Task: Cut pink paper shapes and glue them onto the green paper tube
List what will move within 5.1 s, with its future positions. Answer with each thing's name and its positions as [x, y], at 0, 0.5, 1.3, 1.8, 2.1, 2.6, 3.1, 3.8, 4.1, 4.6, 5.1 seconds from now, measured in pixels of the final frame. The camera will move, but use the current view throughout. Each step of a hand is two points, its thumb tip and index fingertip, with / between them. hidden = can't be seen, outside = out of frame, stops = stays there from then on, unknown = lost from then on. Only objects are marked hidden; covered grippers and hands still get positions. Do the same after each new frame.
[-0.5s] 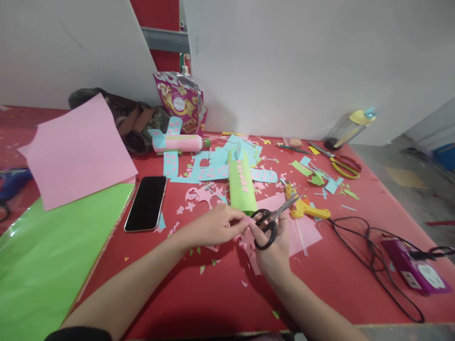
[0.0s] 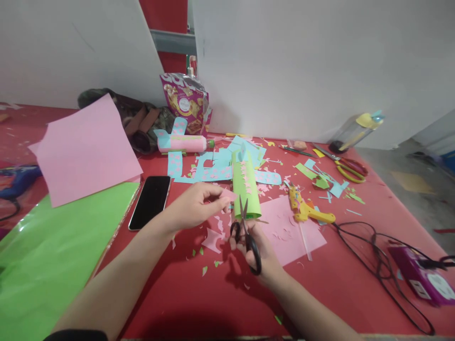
small pink paper piece: [227, 197] [233, 208] [232, 209] [229, 210] [229, 210] [229, 210] [230, 210] [239, 209] [240, 207] stops
left hand: [230, 200]/[221, 212] [234, 212]/[220, 224] [233, 213]/[222, 227] [230, 215]/[210, 218] [229, 215]/[215, 227] [232, 216]/[216, 227] [230, 216]/[217, 228] [244, 212]/[238, 228] [244, 210]/[240, 228] [247, 212]/[238, 229] [249, 210]/[239, 229]
right hand: [249, 258]/[244, 237] [253, 261]/[242, 241] [253, 260]/[242, 243] [249, 257]/[243, 244] [247, 256]/[244, 244] [248, 254]/[243, 244] [244, 251]/[243, 241] [253, 245]/[248, 239] stops

